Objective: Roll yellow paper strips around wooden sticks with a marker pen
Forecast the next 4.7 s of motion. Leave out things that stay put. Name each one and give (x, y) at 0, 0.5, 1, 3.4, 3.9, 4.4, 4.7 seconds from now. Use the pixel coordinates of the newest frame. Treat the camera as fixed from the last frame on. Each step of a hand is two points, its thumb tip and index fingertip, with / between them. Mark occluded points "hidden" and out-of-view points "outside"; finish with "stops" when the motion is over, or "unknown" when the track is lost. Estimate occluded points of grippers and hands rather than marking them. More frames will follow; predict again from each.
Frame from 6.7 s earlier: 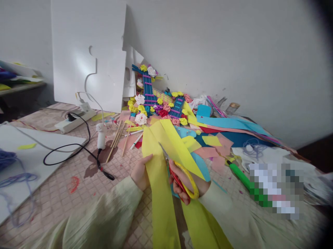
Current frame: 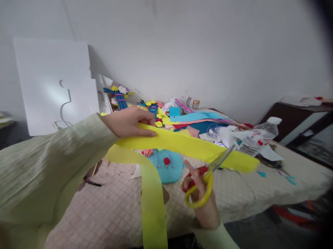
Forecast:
yellow paper sheet: (166, 142) (167, 178) (146, 156) (150, 152) (152, 160) (156, 169) (163, 176)
red and yellow scissors: (207, 174) (261, 142) (183, 90) (181, 121) (185, 183) (189, 190) (194, 188)
left hand: (156, 135)/(147, 131) (169, 192)/(171, 180) (145, 139)/(145, 135) (141, 140)/(143, 139) unknown
right hand: (194, 171)/(188, 167) (221, 133)/(234, 139) (170, 92)/(176, 100) (173, 121)/(174, 124) (172, 180)/(172, 183) (171, 188)/(177, 193) (174, 190)/(186, 193)

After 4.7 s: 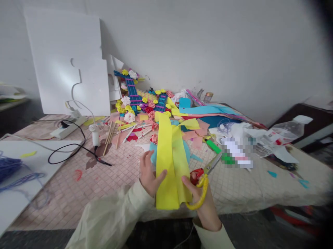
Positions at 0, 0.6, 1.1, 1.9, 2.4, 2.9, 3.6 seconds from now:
yellow paper sheet: (172, 163) (174, 160) (174, 162) (162, 170) (162, 171) (161, 170) (161, 175)
red and yellow scissors: (203, 178) (208, 181) (209, 183) (211, 183) (206, 182) (239, 217) (222, 198)
left hand: (166, 170)/(154, 154) (170, 205)/(173, 186) (165, 197)/(165, 198) (139, 216)/(144, 216) (174, 210)/(174, 194) (172, 196)/(172, 183) (170, 200)/(172, 184)
right hand: (183, 176)/(194, 181) (188, 180)/(198, 184) (190, 180)/(199, 181) (191, 181)/(200, 183) (190, 186)/(199, 185) (221, 212)/(216, 220) (203, 195)/(211, 200)

